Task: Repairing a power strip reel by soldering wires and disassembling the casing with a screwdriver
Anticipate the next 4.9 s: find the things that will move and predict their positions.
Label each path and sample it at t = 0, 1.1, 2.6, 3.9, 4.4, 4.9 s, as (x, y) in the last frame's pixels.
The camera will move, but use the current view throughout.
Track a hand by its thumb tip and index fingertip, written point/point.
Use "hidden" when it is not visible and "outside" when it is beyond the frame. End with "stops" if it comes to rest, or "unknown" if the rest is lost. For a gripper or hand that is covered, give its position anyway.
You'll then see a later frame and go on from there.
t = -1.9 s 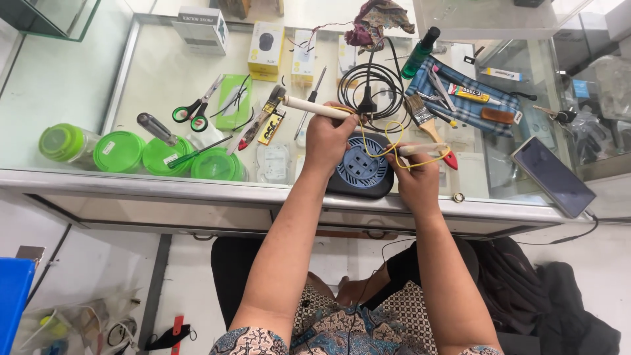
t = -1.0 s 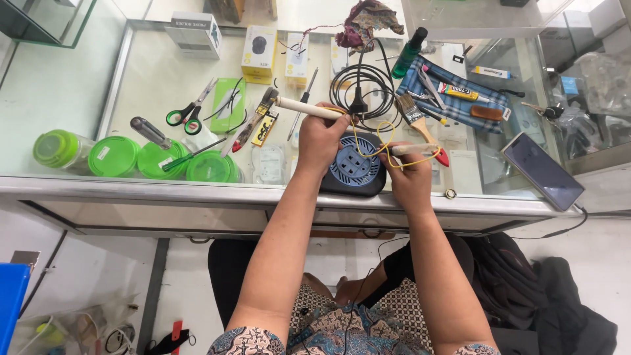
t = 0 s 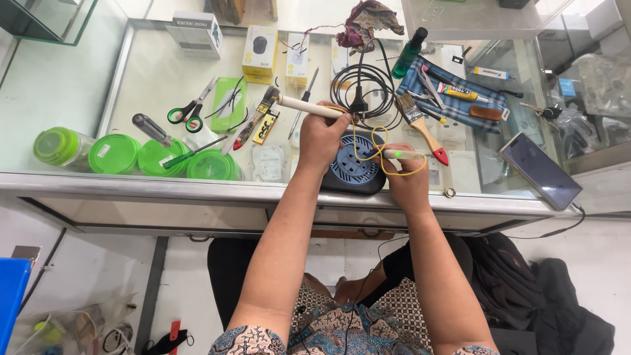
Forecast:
black and blue power strip reel: (354, 163) (354, 163) (354, 163) (367, 127) (366, 134) (368, 135)
white probe tester with yellow wire: (360, 133) (362, 111) (469, 148) stops
left hand: (346, 117)/(346, 112) (351, 114)/(356, 102) (290, 166)/(289, 148) (322, 160)/(318, 137) (342, 161)/(331, 137) (339, 163)/(331, 135)
right hand: (374, 158)/(375, 152) (381, 109)/(390, 109) (482, 154)/(498, 138) (391, 163)/(393, 141) (384, 172)/(388, 141) (384, 174)/(389, 141)

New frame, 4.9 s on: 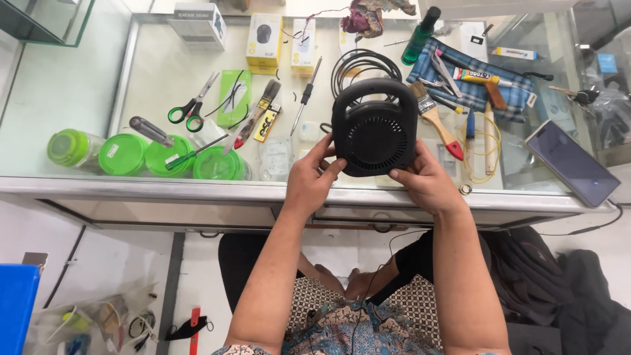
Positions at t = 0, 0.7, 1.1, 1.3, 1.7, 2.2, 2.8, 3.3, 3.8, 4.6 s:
black and blue power strip reel: (375, 130) (379, 162) (380, 152) (379, 134) (376, 123) (367, 125) (357, 125) (371, 125) (347, 136) (389, 132)
green-handled screwdriver: (194, 153) (201, 148) (194, 156) (289, 173) (360, 182) (365, 182) (366, 176) (378, 173) (285, 123) (397, 165)
left hand: (342, 162)/(333, 133) (191, 162)/(182, 145) (195, 178)/(192, 170) (284, 187)/(290, 174) (360, 189)/(366, 181) (363, 186)/(372, 186) (370, 188)/(378, 174) (371, 191)/(372, 178) (322, 143)/(291, 143) (397, 177)/(396, 170)
right hand: (392, 172)/(397, 137) (420, 148)/(413, 144) (444, 139)/(419, 148) (422, 147)/(414, 145) (393, 162)/(401, 147) (381, 169)/(395, 154) (374, 168)/(390, 161) (393, 160)/(407, 148) (391, 168)/(424, 120) (399, 160)/(418, 138)

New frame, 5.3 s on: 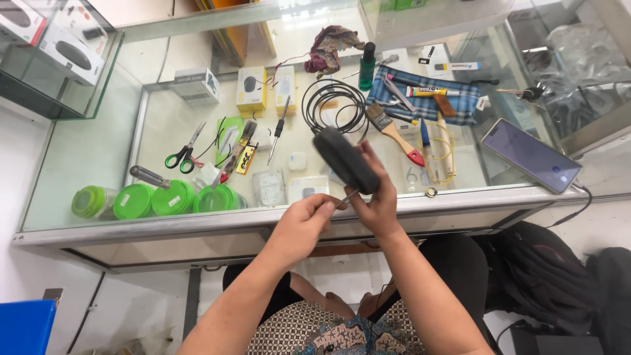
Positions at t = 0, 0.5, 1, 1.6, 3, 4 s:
black and blue power strip reel: (346, 161) (336, 151) (340, 148) (345, 162) (313, 182) (306, 174)
green-handled screwdriver: (342, 202) (345, 191) (332, 192) (315, 193) (318, 210) (320, 205)
left hand: (332, 207)/(342, 210) (344, 198)/(350, 190) (340, 203)/(351, 176) (313, 205)/(316, 196) (313, 227)/(319, 212) (317, 216)/(327, 211)
right hand: (342, 186)/(365, 154) (345, 179)/(358, 151) (352, 173)/(363, 153) (358, 177)/(379, 159) (327, 205)/(322, 170) (323, 201)/(310, 161)

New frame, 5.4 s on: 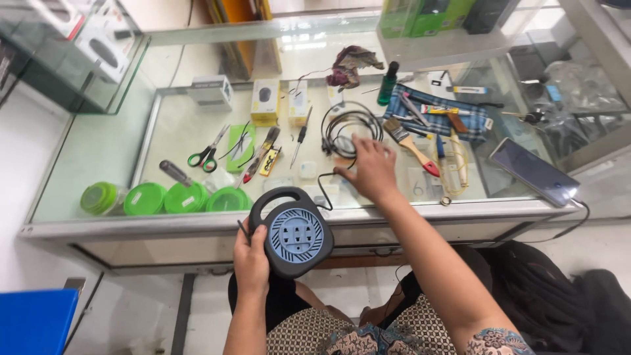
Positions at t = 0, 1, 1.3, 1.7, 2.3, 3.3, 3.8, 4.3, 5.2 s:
black and blue power strip reel: (293, 233) (278, 216) (302, 211) (341, 228) (345, 211) (303, 205) (320, 163) (313, 163) (309, 167)
green-handled screwdriver: (244, 232) (231, 206) (255, 200) (291, 208) (231, 170) (225, 177) stops
coiled black power cord: (352, 133) (390, 162) stops
left hand: (261, 227)/(257, 216) (240, 203)/(239, 189) (265, 197)/(264, 182) (284, 205)/(286, 198) (229, 179)/(229, 171) (282, 188)/(283, 174) (303, 146)/(294, 119) (276, 160)/(283, 154) (271, 168)/(274, 161)
right hand: (336, 170)/(353, 139) (382, 193)/(389, 162) (394, 209)/(398, 172) (371, 233)/(367, 215) (372, 221)/(371, 209) (402, 144)/(414, 130) (353, 162)/(354, 145) (353, 202)/(364, 171) (346, 186)/(347, 185)

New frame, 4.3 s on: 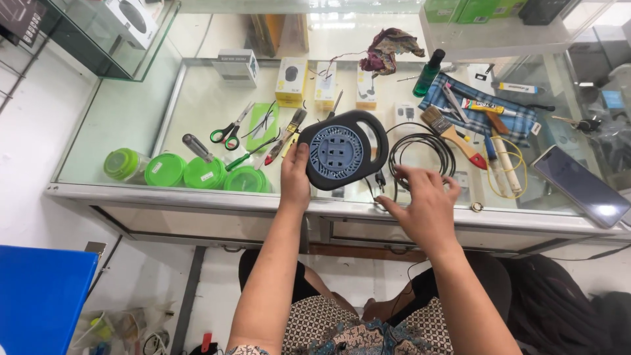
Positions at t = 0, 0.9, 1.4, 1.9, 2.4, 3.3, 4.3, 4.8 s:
black and blue power strip reel: (340, 151) (337, 155) (335, 155) (334, 140) (337, 139) (277, 176) (300, 170) (300, 170)
left hand: (302, 144)/(310, 138) (297, 153)/(301, 146) (294, 153)/(299, 144) (310, 161)/(296, 141) (306, 161)/(292, 144) (250, 188)/(238, 169) (303, 199)/(276, 174) (322, 255)/(313, 227)
right hand: (380, 198)/(397, 166) (374, 180)/(376, 180) (376, 174)/(384, 165) (330, 157)/(347, 144) (356, 158)/(355, 169) (443, 160)/(448, 154) (422, 142)/(433, 125) (428, 74)/(439, 64)

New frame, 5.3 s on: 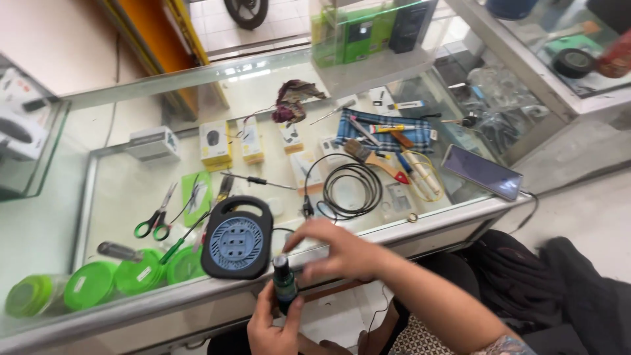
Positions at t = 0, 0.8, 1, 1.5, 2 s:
green spray bottle: (284, 284) (257, 350) (256, 330) (284, 325) (307, 313)
maroon patterned rag: (295, 101) (291, 107) (331, 116) (402, 193) (392, 208)
left hand: (299, 299)/(278, 279) outside/(259, 331) (260, 333)/(255, 315) (286, 322)/(294, 306) (299, 299)/(314, 291)
right hand: (302, 260)/(291, 243) (280, 97)/(283, 99) (348, 91)/(338, 92) (445, 185)/(448, 181) (404, 203)/(410, 195)

